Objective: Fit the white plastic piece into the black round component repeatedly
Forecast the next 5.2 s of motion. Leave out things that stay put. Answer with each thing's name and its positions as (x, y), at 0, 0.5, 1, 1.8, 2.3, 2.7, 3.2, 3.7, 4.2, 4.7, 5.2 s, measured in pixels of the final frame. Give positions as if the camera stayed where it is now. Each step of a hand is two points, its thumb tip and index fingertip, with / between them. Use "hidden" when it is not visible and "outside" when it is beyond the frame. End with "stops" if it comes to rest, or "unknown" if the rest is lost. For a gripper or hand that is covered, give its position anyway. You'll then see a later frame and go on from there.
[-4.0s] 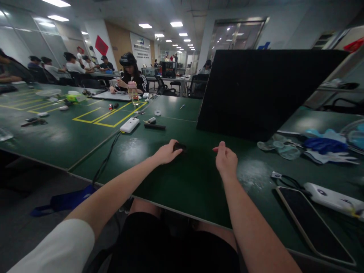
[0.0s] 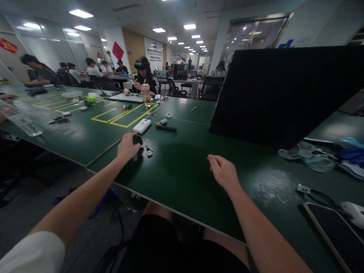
black round component: (138, 140) (181, 148) (211, 155) (194, 161) (193, 162) (193, 161) (192, 160) (192, 161) (191, 161) (162, 152) (162, 146)
white plastic piece: (149, 150) (149, 150) (149, 150) hidden hidden (210, 166) (204, 161) (204, 164) (201, 164) (170, 153) (147, 151)
small round metal disc: (150, 154) (150, 154) (150, 154) (178, 160) (196, 163) (193, 161) (193, 161) (194, 163) (194, 162) (164, 152) hidden
left hand: (140, 143)/(138, 135) (184, 150)/(180, 143) (211, 156)/(209, 147) (194, 166)/(196, 155) (195, 168)/(198, 157) (193, 165)/(194, 155) (193, 165)/(194, 155) (193, 166)/(195, 158) (194, 166)/(196, 158) (164, 156)/(165, 147) (137, 150)/(145, 146)
right hand: (210, 156)/(208, 163) (230, 151)/(221, 159) (233, 149)/(223, 157) (205, 163)/(204, 164) (205, 167)/(200, 165) (208, 161)/(213, 167) (205, 164)/(203, 158) (207, 165)/(200, 164) (205, 164)/(200, 162) (215, 154)/(214, 156) (208, 160)/(209, 161)

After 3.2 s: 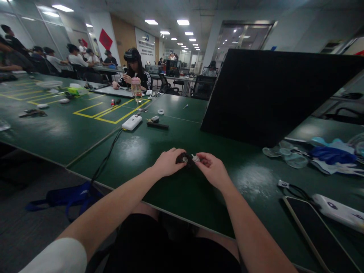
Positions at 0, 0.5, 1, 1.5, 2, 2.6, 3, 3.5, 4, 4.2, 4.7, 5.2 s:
black round component: (184, 159) (184, 160) (183, 159) (153, 150) (154, 144) (155, 138) (217, 166) (184, 147) (184, 160) stops
white plastic piece: (196, 159) (195, 162) (192, 162) (162, 151) (137, 148) hidden hidden hidden hidden hidden (208, 169) (198, 163)
small round metal disc: (185, 159) (186, 161) (185, 160) (155, 150) hidden hidden hidden (203, 170) (197, 160) (194, 160) (186, 161) (187, 162)
left hand: (185, 163)/(186, 153) (185, 164)/(187, 156) (186, 165)/(188, 156) (156, 154)/(157, 145) (126, 148)/(135, 143) (157, 140)/(153, 135) (220, 172)/(215, 161) (184, 151)/(183, 140) (185, 164)/(187, 154) (187, 168)/(190, 157) stops
right hand: (197, 162)/(195, 156) (199, 163)/(192, 162) (197, 162)/(192, 160) (207, 152)/(205, 154) (200, 158)/(200, 159) (206, 153)/(203, 160) (235, 147)/(219, 154) (195, 170)/(197, 166) (197, 158)/(197, 159) (189, 162)/(187, 163) (207, 173)/(212, 174) (200, 165)/(198, 161)

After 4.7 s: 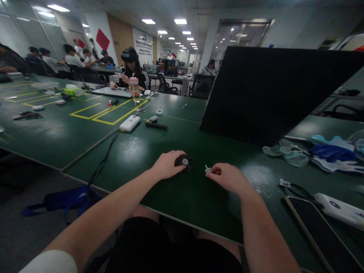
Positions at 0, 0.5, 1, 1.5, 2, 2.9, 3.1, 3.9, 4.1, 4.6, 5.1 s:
black round component: (184, 161) (183, 162) (183, 163) (154, 153) (172, 157) (205, 163) (219, 169) (181, 153) (183, 157) stops
white plastic piece: (208, 170) (197, 163) (192, 166) (163, 153) (128, 145) hidden hidden hidden hidden (195, 179) (185, 172)
small round metal disc: (185, 162) (186, 163) (186, 164) (156, 153) hidden hidden hidden (193, 172) (193, 165) (188, 162) (185, 159)
left hand: (184, 166)/(186, 155) (185, 168)/(187, 158) (185, 168)/(187, 158) (157, 158)/(158, 148) (120, 148)/(128, 142) (209, 169)/(206, 159) (224, 177)/(220, 164) (181, 157)/(183, 146) (183, 161)/(185, 151) (188, 168)/(190, 157) (184, 163)/(185, 153)
right hand: (207, 174)/(212, 175) (200, 166)/(198, 162) (195, 166)/(193, 166) (200, 160)/(202, 156) (195, 167)/(195, 164) (239, 149)/(223, 156) (250, 149)/(228, 154) (191, 173)/(189, 172) (192, 167)/(192, 165) (194, 164)/(191, 162) (186, 176)/(189, 176)

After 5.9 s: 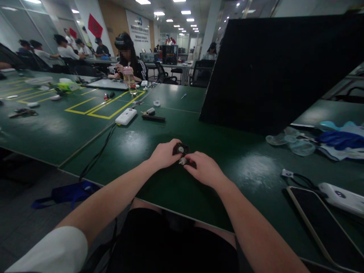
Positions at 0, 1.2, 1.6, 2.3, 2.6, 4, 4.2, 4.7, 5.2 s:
black round component: (180, 149) (183, 153) (183, 154) (137, 139) hidden (207, 153) (179, 138) (181, 150) (183, 151)
white plastic piece: (183, 161) (193, 156) (191, 157) (145, 138) (135, 139) hidden (202, 160) (204, 164) (203, 167)
small round metal disc: (181, 149) (185, 154) (186, 155) (138, 139) hidden hidden hidden hidden (199, 168)
left hand: (180, 154)/(181, 144) (184, 159)/(187, 149) (186, 161)/(189, 151) (139, 144)/(138, 134) (124, 143)/(132, 136) (211, 156)/(208, 148) (180, 140)/(177, 131) (184, 154)/(184, 142) (184, 156)/(185, 143)
right hand: (186, 166)/(185, 162) (194, 155)/(195, 157) (192, 156)/(193, 158) (200, 146)/(198, 155) (197, 149)/(197, 156) (225, 137)/(220, 145) (196, 165)/(199, 157) (197, 167)/(199, 165) (199, 168)/(197, 166)

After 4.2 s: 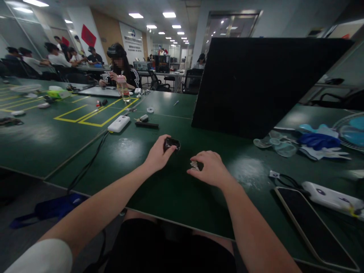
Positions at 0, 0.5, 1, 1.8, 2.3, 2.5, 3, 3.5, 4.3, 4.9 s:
black round component: (172, 144) (174, 155) (176, 157) (179, 162) (174, 158) stops
white plastic piece: (195, 165) (197, 169) (195, 172) (205, 157) (186, 158) (185, 162) stops
small round metal disc: hidden hidden (192, 173) (181, 162) (175, 159) stops
left hand: (172, 146)/(170, 137) (176, 160)/(176, 148) (176, 161)/(177, 149) (180, 167)/(182, 155) (177, 163)/(178, 152) stops
right hand: (189, 170)/(191, 162) (189, 172)/(192, 170) (192, 173)/(190, 171) (196, 158)/(197, 147) (187, 162)/(186, 156) (183, 163)/(177, 157) (188, 161)/(185, 158) (192, 162)/(186, 161) (186, 160)/(188, 161) (201, 149)/(201, 148)

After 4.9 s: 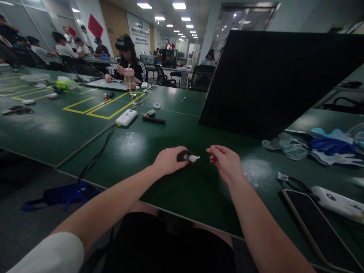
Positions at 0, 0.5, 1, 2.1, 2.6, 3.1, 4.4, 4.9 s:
black round component: (183, 156) (183, 156) (166, 150) (151, 137) (214, 161) (174, 141) (186, 161) (187, 159)
white plastic piece: (193, 159) (191, 158) (175, 153) hidden hidden (207, 177) stops
small round metal disc: (186, 156) (185, 157) (167, 151) hidden hidden (190, 167) (190, 161) (189, 160)
left hand: (186, 162)/(188, 152) (187, 162)/(188, 153) (169, 156)/(169, 146) (153, 138)/(148, 132) (218, 167)/(214, 155) (177, 142)/(173, 135) (189, 167)/(193, 156) (188, 165)/(191, 156)
right hand: (211, 147)/(210, 146) (193, 158)/(196, 162) (205, 148)/(205, 162) (208, 148)/(205, 156) (237, 141)/(224, 150) (192, 167)/(197, 164) (192, 160)/(197, 153) (197, 158)/(199, 156)

